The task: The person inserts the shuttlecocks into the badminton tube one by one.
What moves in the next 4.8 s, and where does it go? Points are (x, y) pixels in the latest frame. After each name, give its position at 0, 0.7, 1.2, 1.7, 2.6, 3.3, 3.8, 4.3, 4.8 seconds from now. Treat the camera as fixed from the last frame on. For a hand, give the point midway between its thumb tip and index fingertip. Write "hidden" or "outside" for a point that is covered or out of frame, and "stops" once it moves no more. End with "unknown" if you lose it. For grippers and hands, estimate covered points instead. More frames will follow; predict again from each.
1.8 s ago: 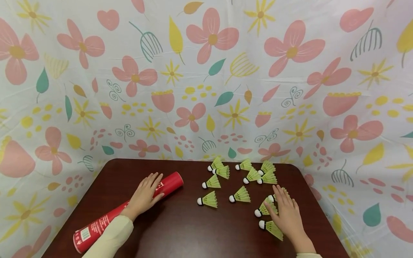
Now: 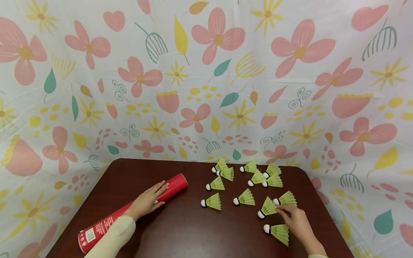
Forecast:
red badminton tube: (134, 212) (134, 211) (137, 209) (139, 208) (145, 209) (149, 211) (151, 212) stops
yellow shuttlecock: (267, 209) (269, 203) (267, 197) (262, 191) (251, 184) (235, 182) (222, 184) (215, 187) (211, 189)
left hand: (173, 194) (173, 196) (175, 195) (178, 197) (184, 199) (187, 202) (189, 204) stops
right hand: (283, 210) (285, 207) (284, 201) (279, 195) (266, 189) (250, 186) (238, 189) (229, 191) (221, 194)

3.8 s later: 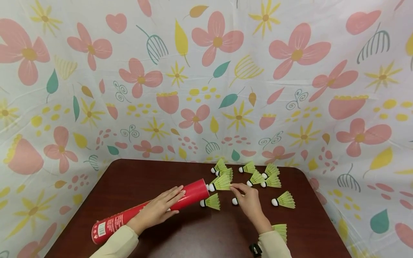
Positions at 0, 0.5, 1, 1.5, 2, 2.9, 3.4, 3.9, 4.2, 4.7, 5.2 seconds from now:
yellow shuttlecock: (221, 183) (213, 186) (210, 188) (210, 190) hidden hidden hidden hidden hidden hidden hidden
yellow shuttlecock: (211, 202) (211, 202) (211, 202) (211, 202) (211, 202) (211, 202) (211, 202) (211, 203) (214, 200) (219, 192) (220, 185)
right hand: (237, 188) (227, 191) (220, 193) (219, 195) (218, 196) (227, 193) (224, 203) (224, 206) (227, 203) (234, 195) (235, 189)

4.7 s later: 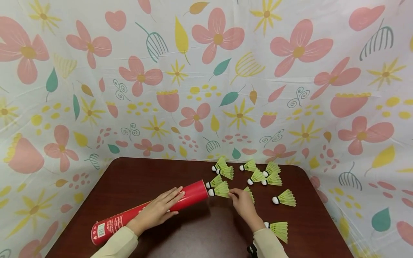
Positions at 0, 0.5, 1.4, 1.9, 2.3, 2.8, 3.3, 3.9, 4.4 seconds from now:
yellow shuttlecock: (219, 191) (221, 184) (212, 187) (211, 188) (212, 190) stops
right hand: (234, 194) (236, 188) (224, 193) (221, 195) (221, 198) (221, 199) (236, 188) (256, 192) (256, 196)

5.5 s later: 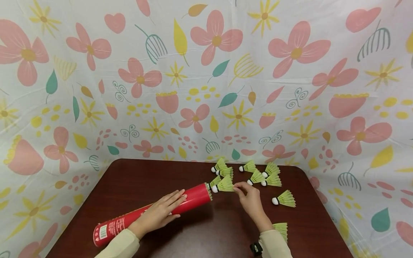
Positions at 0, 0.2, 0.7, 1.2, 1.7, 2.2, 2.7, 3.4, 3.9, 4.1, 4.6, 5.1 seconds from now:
yellow shuttlecock: (224, 186) (221, 186) (215, 188) (213, 191) (212, 192) (212, 192) hidden hidden hidden hidden hidden hidden
right hand: (240, 188) (236, 189) (227, 193) (224, 194) (221, 197) (218, 198) (220, 199) (234, 197) (262, 195) (271, 196) (292, 208) (289, 220)

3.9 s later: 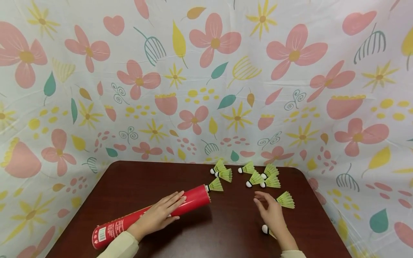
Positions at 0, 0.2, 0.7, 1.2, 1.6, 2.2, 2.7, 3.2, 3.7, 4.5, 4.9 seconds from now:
yellow shuttlecock: (270, 231) (270, 231) (270, 231) (270, 231) (272, 230) (267, 218) (258, 205) (246, 198) (236, 192) (216, 193) (213, 195)
right hand: (261, 196) (271, 197) (291, 209) (288, 222) (284, 221) (279, 210) (271, 199) (260, 194) (248, 189) (226, 191) (221, 192)

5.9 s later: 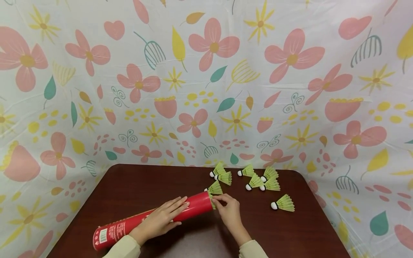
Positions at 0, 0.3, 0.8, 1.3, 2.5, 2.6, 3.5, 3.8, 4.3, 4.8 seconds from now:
right hand: (218, 198) (218, 199) (217, 200) (227, 191) (227, 193) (226, 193) (230, 194) (232, 193) (231, 194) (225, 197)

